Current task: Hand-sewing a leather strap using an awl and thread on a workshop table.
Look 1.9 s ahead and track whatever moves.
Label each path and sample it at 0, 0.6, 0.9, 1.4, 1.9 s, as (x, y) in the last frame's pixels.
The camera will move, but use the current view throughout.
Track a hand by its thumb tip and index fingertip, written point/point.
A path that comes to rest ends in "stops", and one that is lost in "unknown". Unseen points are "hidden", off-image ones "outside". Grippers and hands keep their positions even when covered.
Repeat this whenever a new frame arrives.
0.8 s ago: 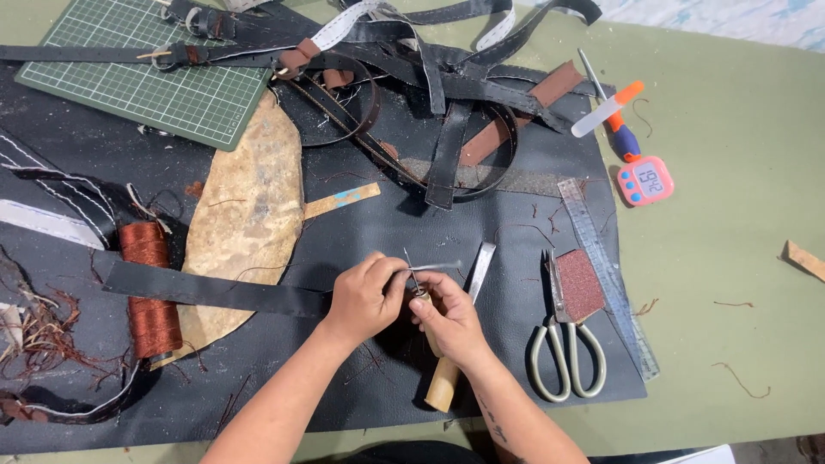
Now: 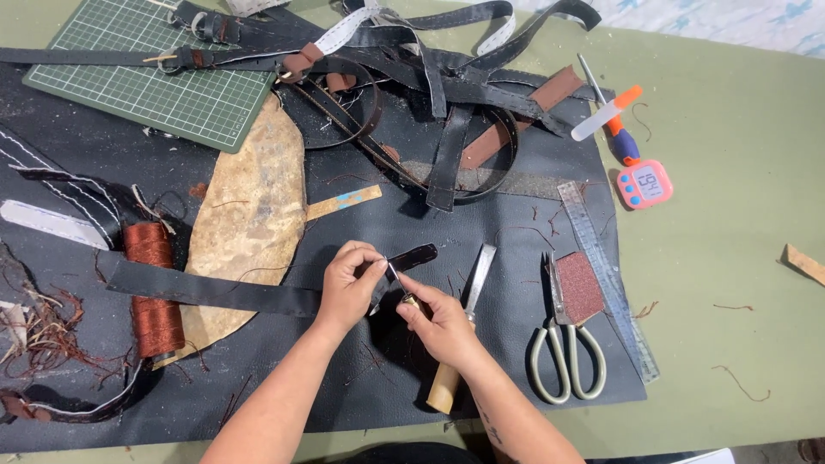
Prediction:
right hand: (397, 307)/(398, 275) (408, 308)/(399, 282) (412, 312)/(399, 289) (410, 311)/(397, 292) (410, 308)/(405, 271)

